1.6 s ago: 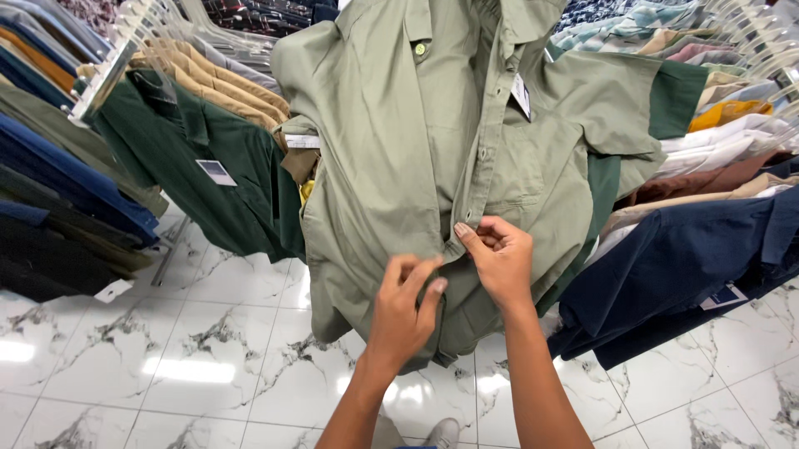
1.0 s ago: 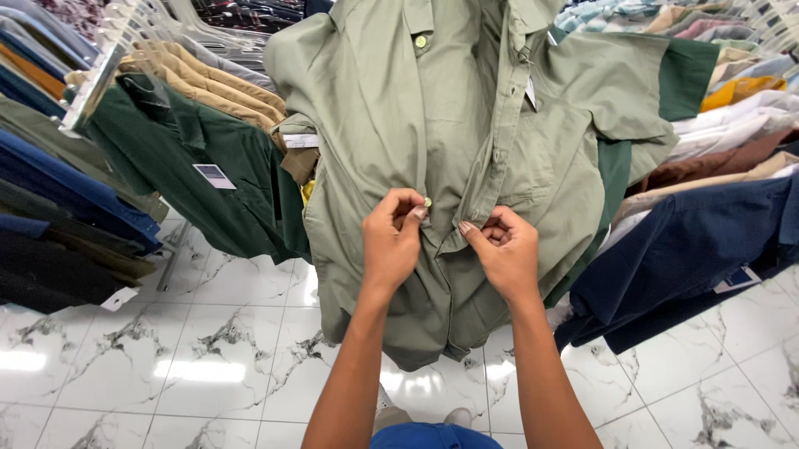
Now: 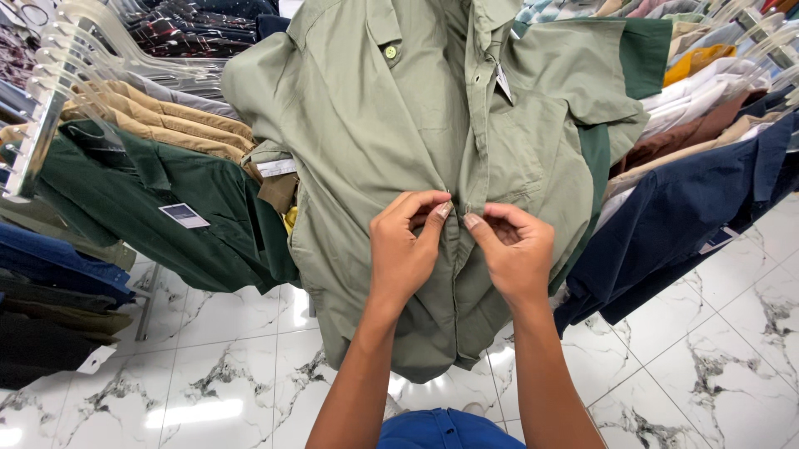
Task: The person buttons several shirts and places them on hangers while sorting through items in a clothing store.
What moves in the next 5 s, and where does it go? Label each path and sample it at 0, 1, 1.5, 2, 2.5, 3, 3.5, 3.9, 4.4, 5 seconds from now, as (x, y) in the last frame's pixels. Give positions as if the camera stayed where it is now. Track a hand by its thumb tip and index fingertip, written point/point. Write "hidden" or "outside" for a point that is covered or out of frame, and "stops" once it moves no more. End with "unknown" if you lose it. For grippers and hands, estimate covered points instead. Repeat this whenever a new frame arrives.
light olive button-up shirt: (439, 172) (441, 173) (439, 172) (437, 170) (439, 171) (440, 173) (436, 174) (444, 190) (450, 225) (446, 208)
left hand: (446, 203)/(451, 197) (442, 202)/(445, 198) (443, 204)/(445, 197) (437, 199)/(438, 197) (435, 199)/(440, 204) (437, 201)/(440, 201) (447, 247)/(425, 216) (450, 292)/(449, 283) (463, 338)/(466, 325) (385, 95)/(396, 97)
right hand: (471, 212)/(478, 210) (461, 212)/(459, 206) (447, 211)/(452, 203) (451, 208)/(453, 200) (452, 213)/(453, 198) (448, 217)/(451, 199) (443, 216)/(450, 199) (449, 250)/(459, 216) (476, 309)/(466, 278) (440, 215)/(439, 186)

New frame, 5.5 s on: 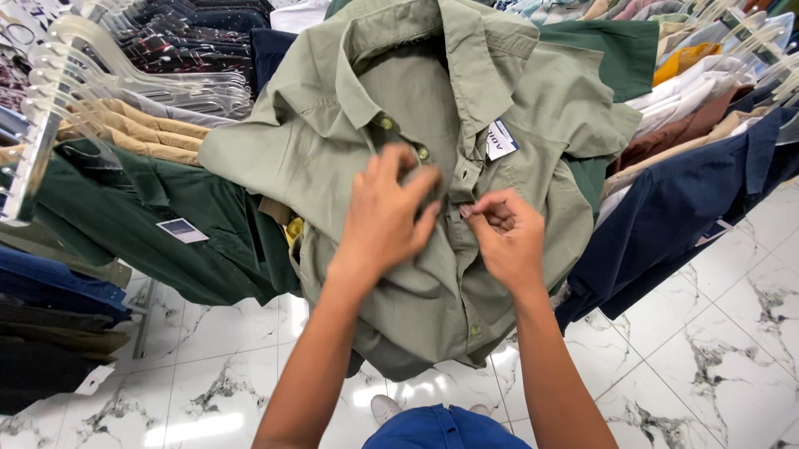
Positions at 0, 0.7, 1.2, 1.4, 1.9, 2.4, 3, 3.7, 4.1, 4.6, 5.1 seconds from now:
left hand: (436, 202)/(428, 166) (420, 216)/(416, 212) (436, 234)/(435, 238) (439, 234)/(440, 234) (436, 236)/(439, 229) (434, 232)/(439, 226) (430, 233)/(433, 227) (435, 228)/(436, 224) (436, 228)/(436, 228) (435, 228)/(434, 225) (432, 228)/(433, 236)
right hand: (468, 208)/(475, 207) (443, 235)/(445, 215) (452, 230)/(461, 214) (449, 236)/(457, 217) (452, 232)/(461, 215) (455, 240)/(456, 219) (457, 236)/(454, 214) (444, 235)/(446, 226) (449, 233)/(447, 225) stops

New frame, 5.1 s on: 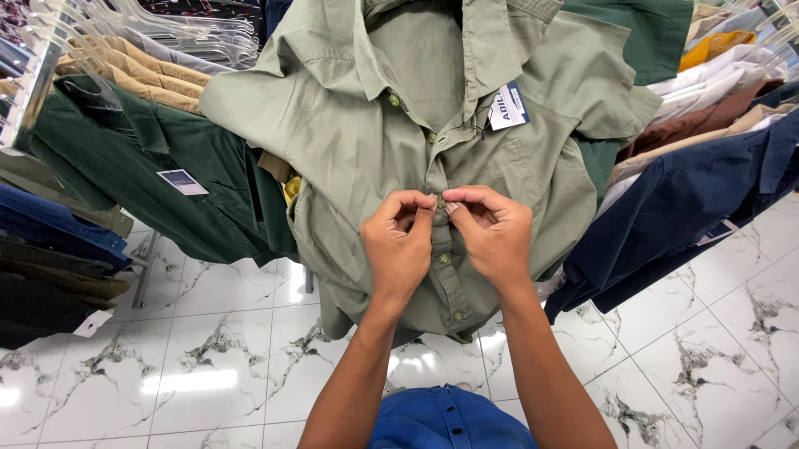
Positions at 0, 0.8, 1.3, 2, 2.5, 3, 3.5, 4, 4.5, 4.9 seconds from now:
light olive button-up shirt: (437, 180) (441, 183) (445, 179) (447, 181) (473, 167) stops
left hand: (430, 194)/(431, 203) (445, 210)/(426, 195) (420, 193)/(435, 182) (431, 131)/(420, 84) (358, 291)/(362, 267) (100, 248)/(111, 244) outside outside outside outside
right hand: (451, 200)/(449, 194) (449, 212)/(452, 198) (457, 169)/(466, 165) (462, 174)/(489, 195) (331, 288)/(344, 296) (211, 208)/(216, 215) (140, 37)/(124, 18) outside outside outside

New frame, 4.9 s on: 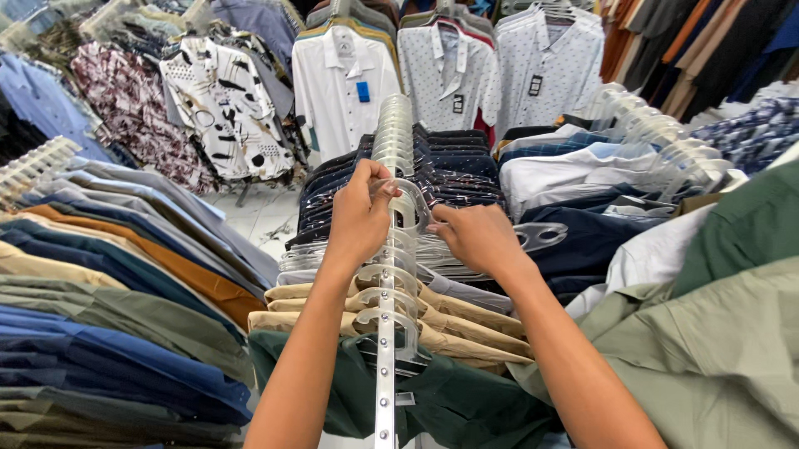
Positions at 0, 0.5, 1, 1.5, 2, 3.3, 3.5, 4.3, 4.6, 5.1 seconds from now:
light olive button-up shirt: (705, 362) (705, 362) (705, 362) (705, 362) (659, 372) outside outside outside outside outside
clear plastic hanger: (431, 237) (533, 254) outside outside outside outside outside outside outside outside
left hand: (392, 183)/(392, 182) (458, 230)/(466, 174) outside outside outside outside outside outside outside outside
right hand: (437, 228)/(436, 226) (553, 237)/(552, 228) outside outside outside outside outside outside outside outside

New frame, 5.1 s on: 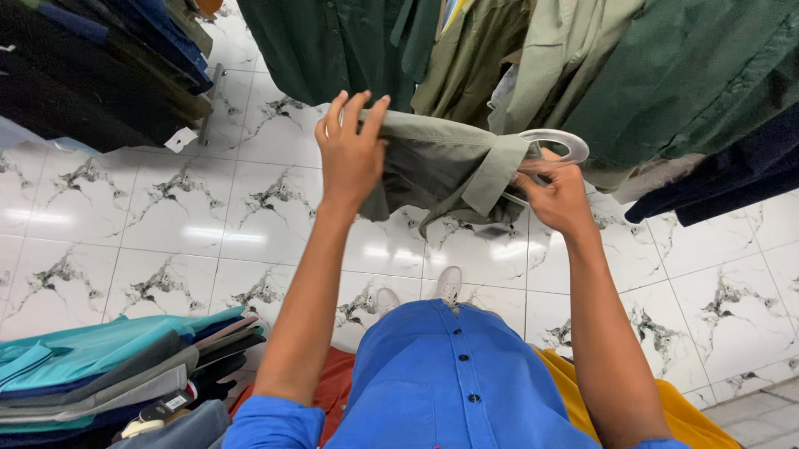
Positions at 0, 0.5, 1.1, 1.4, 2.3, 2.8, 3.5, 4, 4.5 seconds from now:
light olive button-up shirt: (437, 168) (457, 173) (459, 204) (474, 193) (441, 215) (440, 187) (430, 152) (377, 139) (283, 80)
clear plastic hanger: (524, 181) (538, 174) (520, 172) (532, 175) (491, 173) (446, 136) (425, 106) (359, 85) (248, 5)
left hand: (375, 140)/(382, 92) (408, 119)/(429, 103) (485, 156)/(495, 145) (508, 171)/(507, 140) (457, 164)/(439, 146) (402, 131)/(395, 119) (377, 102)/(373, 96) (320, 82)/(316, 76) (223, 15)/(225, 11)
right hand: (510, 170)/(506, 167) (518, 171)/(517, 163) (512, 174)/(512, 168) (515, 172)/(517, 168) (553, 171)/(548, 166) (565, 149)/(554, 129) (537, 132)/(526, 118) (488, 116)/(480, 122) (412, 58)/(409, 54)

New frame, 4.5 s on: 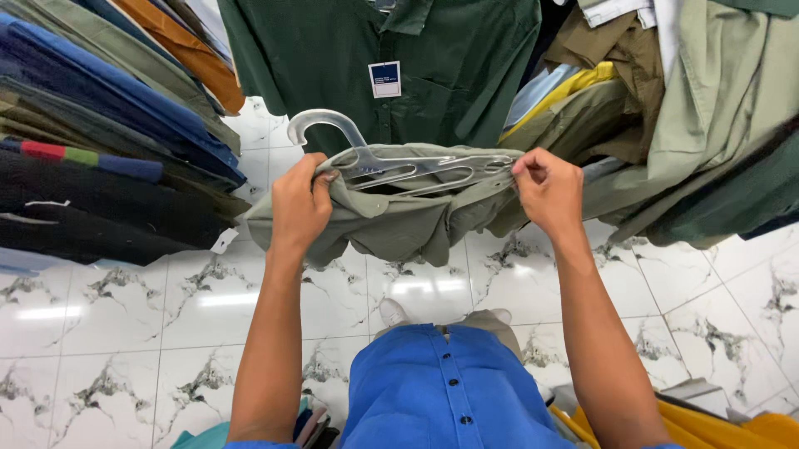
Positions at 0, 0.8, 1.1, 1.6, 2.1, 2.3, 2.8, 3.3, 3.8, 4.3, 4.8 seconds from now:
light olive button-up shirt: (399, 222) (373, 182) (400, 160) (403, 155) (403, 151) (400, 155) (388, 153) (397, 141) (396, 161) (393, 170) (387, 172)
clear plastic hanger: (375, 168) (408, 136) (406, 68) (393, 67) (399, 76) (393, 79) (374, 79) (388, 89) stops
left hand: (332, 170)/(333, 165) (368, 122)/(374, 115) (366, 46)/(368, 51) (341, 57)/(344, 71) (261, 112)/(260, 114) (229, 113)/(238, 114) (225, 123)/(234, 117) (366, 163)/(374, 151) (385, 151)/(380, 139) (380, 178)/(377, 183) (387, 204)/(390, 203)
right hand: (519, 173)/(519, 172) (430, 145)/(430, 93) (424, 50)/(428, 32) (464, 69)/(452, 53) (512, 99)/(519, 82) (533, 111)/(543, 119) (550, 94)/(548, 132) (393, 160)/(418, 154) (411, 191)/(415, 194) (414, 213)/(420, 222) (414, 215)/(418, 217)

